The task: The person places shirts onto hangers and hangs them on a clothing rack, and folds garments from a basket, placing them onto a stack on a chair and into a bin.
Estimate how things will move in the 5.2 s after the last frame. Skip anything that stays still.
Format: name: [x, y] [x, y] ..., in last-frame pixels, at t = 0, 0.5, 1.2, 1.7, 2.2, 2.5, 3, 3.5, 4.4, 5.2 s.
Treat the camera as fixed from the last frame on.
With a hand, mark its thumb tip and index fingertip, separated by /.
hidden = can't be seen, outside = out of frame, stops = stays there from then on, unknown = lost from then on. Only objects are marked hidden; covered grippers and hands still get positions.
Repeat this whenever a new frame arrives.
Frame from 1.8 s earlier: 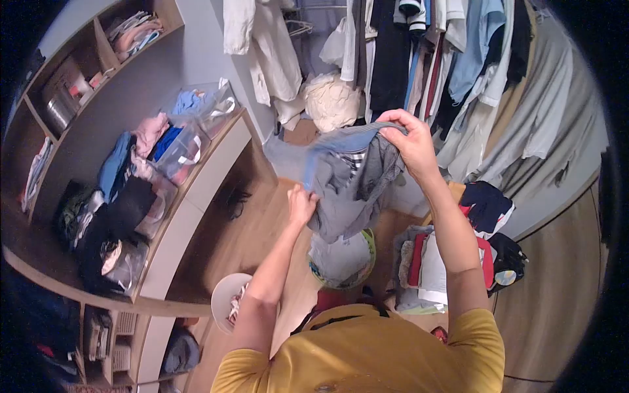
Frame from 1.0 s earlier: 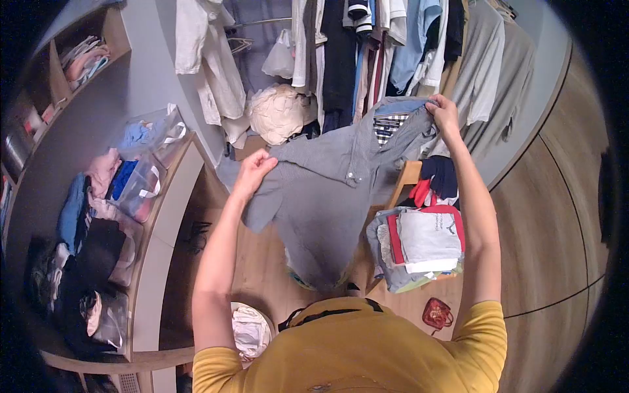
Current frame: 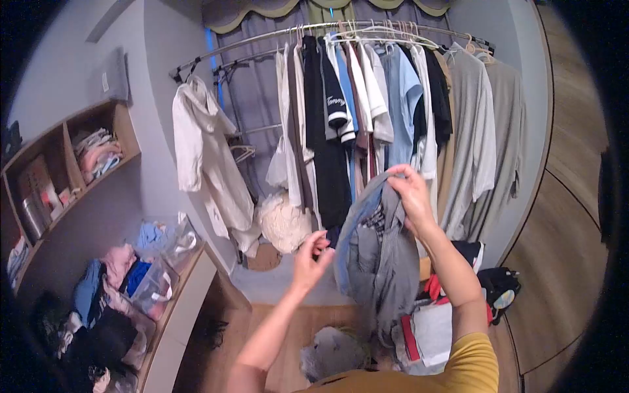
gray striped button-up shirt: [381, 255] [415, 178] [418, 170] [409, 167] [403, 171] [390, 168] [364, 173] [275, 334] outside outside
white plastic hanger with metal hook: [381, 35] [381, 35] [372, 33] [372, 28] [367, 11] [339, 6] [319, 77] [255, 237] [308, 321] [372, 380]
left hand: [328, 251]/[322, 230] [395, 185]/[388, 173] [405, 150]/[405, 148] [398, 155]/[398, 152] [388, 160]/[388, 158] [376, 156]/[376, 153] [334, 123]/[302, 101] [254, 272]/[260, 265] [285, 348]/[301, 350] [306, 372]/[325, 363]
right hand: [388, 180]/[387, 171] [415, 117]/[408, 112] [409, 47]/[414, 31] [400, 45]/[412, 31] [388, 34]/[405, 28] [380, 36]/[394, 18] [389, 114]/[415, 82] [303, 252]/[302, 229] [375, 238]/[371, 268] [450, 338]/[481, 332]

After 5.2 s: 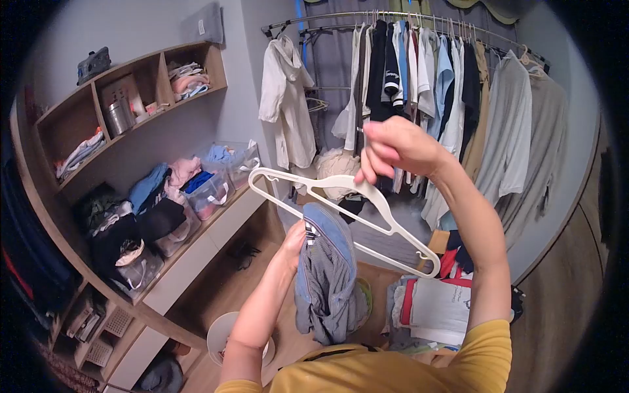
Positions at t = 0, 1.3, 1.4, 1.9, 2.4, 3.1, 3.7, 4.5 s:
gray striped button-up shirt: [328, 275] [312, 241] [320, 241] [338, 231] [323, 248] [289, 242] [275, 227] [287, 209]
white plastic hanger with metal hook: [349, 201] [314, 176] [318, 188] [316, 182] [311, 199] [306, 185] [260, 164] [277, 134]
left hand: [314, 218]/[329, 218] [240, 199]/[242, 187] [236, 199]/[237, 191] [247, 205]/[246, 194] [294, 187]/[295, 182] [259, 196]/[255, 187] [226, 185]/[224, 178] [216, 145]/[224, 149]
right hand: [367, 123]/[401, 156] [353, 184]/[353, 189] [351, 181]/[355, 183] [356, 167]/[360, 169] [324, 193]/[328, 187] [306, 160]/[303, 159] [301, 154]/[294, 144] [343, 137]/[341, 132]

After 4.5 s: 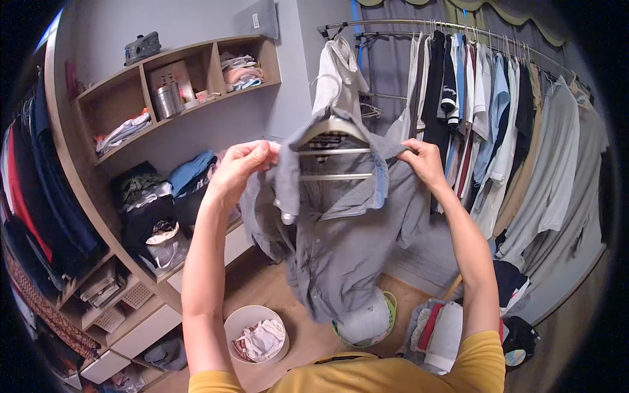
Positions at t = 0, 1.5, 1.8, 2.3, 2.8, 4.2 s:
gray striped button-up shirt: [334, 221] [340, 212] [341, 211] [343, 221] [319, 225] [307, 268]
white plastic hanger with metal hook: [334, 142] [330, 115] [336, 112] [336, 122] [313, 120] [289, 199]
left hand: [270, 147]/[277, 151] [289, 131]/[306, 105] [284, 104]/[291, 92] [310, 129]/[310, 115] [276, 110]/[287, 103] [263, 234]/[267, 207]
right hand: [399, 153]/[398, 148] [363, 101]/[365, 98] [368, 109]/[371, 106] [371, 104]/[376, 104] [358, 186]/[351, 160] [291, 216]/[285, 209]

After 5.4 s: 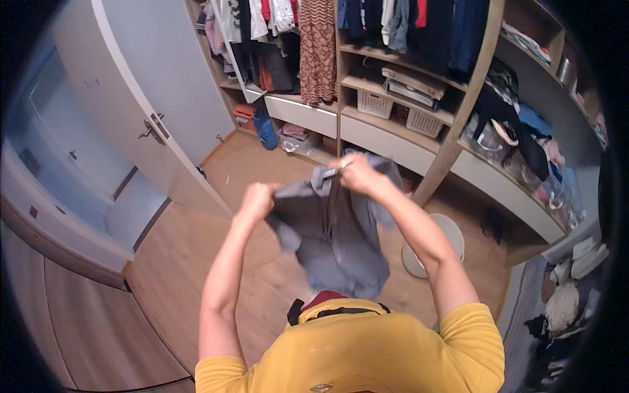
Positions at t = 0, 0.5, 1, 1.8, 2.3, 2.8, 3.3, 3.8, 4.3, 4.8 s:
gray striped button-up shirt: [334, 226] [344, 242] [389, 225] [470, 215] [482, 224] [488, 230] [486, 223] [485, 216] [495, 180] [526, 153]
white plastic hanger with metal hook: [332, 173] [350, 200] [408, 183] [515, 152] [514, 153] [520, 160] [518, 150] [526, 134] [558, 122] [560, 65]
left hand: [271, 205]/[275, 201] [288, 218]/[294, 212] [328, 189]/[336, 181] [398, 102]/[395, 102] [491, 151]/[486, 126] [499, 138]/[490, 132] [488, 119]/[492, 105] [504, 114]/[512, 103] [475, 170]/[496, 149] [419, 238]/[423, 227]
right hand: [345, 179]/[340, 178] [360, 207]/[358, 204] [421, 208]/[427, 176] [555, 202]/[558, 193] [560, 181]/[561, 158] [533, 161]/[539, 143] [537, 165]/[544, 148] [539, 145]/[547, 130] [562, 127]/[571, 114] unknown

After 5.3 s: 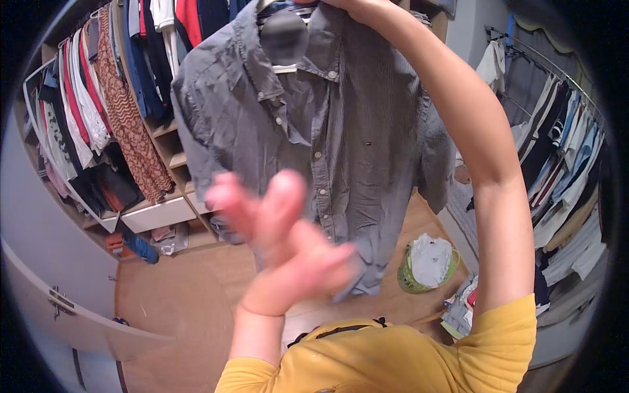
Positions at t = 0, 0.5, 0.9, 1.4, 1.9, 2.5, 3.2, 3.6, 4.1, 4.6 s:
gray striped button-up shirt: [319, 138] [325, 159] [304, 135] [315, 183] [283, 233] [297, 105] [394, 159] [435, 166] [458, 165] [508, 171]
white plastic hanger with metal hook: [280, 8] [325, 17] [318, 19] [299, 102] [240, 119] hidden hidden [455, 67] [468, 96] [514, 131]
left hand: [358, 214]/[345, 177] [373, 297]/[386, 280] [335, 271]/[332, 261] [284, 138]/[280, 138] [250, 159]/[249, 149] [266, 38]/[250, 29] [401, 83]/[398, 63] [443, 106]/[440, 88] [456, 121]/[460, 106] [513, 155]/[514, 146]
right hand: outside [333, 16]/[336, 6] [331, 14]/[331, 2] [304, 103]/[308, 96] [253, 161]/[256, 122] [310, 267]/[307, 259] [342, 250]/[339, 236] [445, 240]/[445, 219] [411, 298]/[412, 293] [524, 190]/[522, 181]

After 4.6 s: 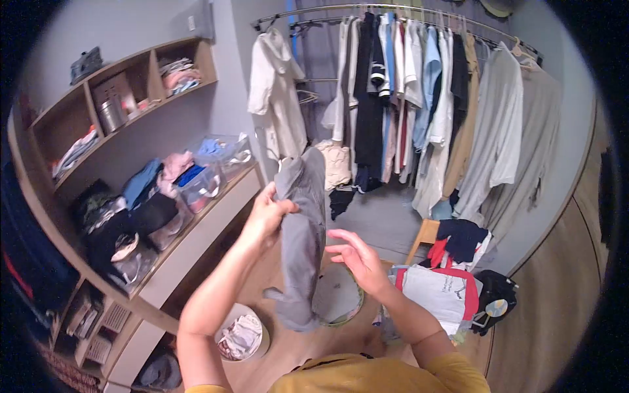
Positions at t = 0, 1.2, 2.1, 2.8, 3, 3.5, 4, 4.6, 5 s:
gray striped button-up shirt: [300, 236] [322, 132] [282, 105] [227, 168] [184, 195] [75, 296] [65, 316] [71, 340] hidden
white plastic hanger with metal hook: [278, 165] [311, 95] [280, 77] [191, 91] [132, 126] hidden hidden hidden hidden
left hand: [295, 206]/[293, 186] [319, 137]/[308, 123] [289, 171]/[276, 163] [226, 237]/[206, 227] [192, 258]/[178, 250] [143, 361]/[147, 352] [138, 375]/[147, 372] [124, 384]/[120, 376] unknown
right hand: [339, 252]/[333, 234] [341, 117]/[346, 117] [302, 89]/[310, 87] [254, 96]/[257, 92] [183, 122]/[188, 117] [32, 238]/[36, 230] unknown

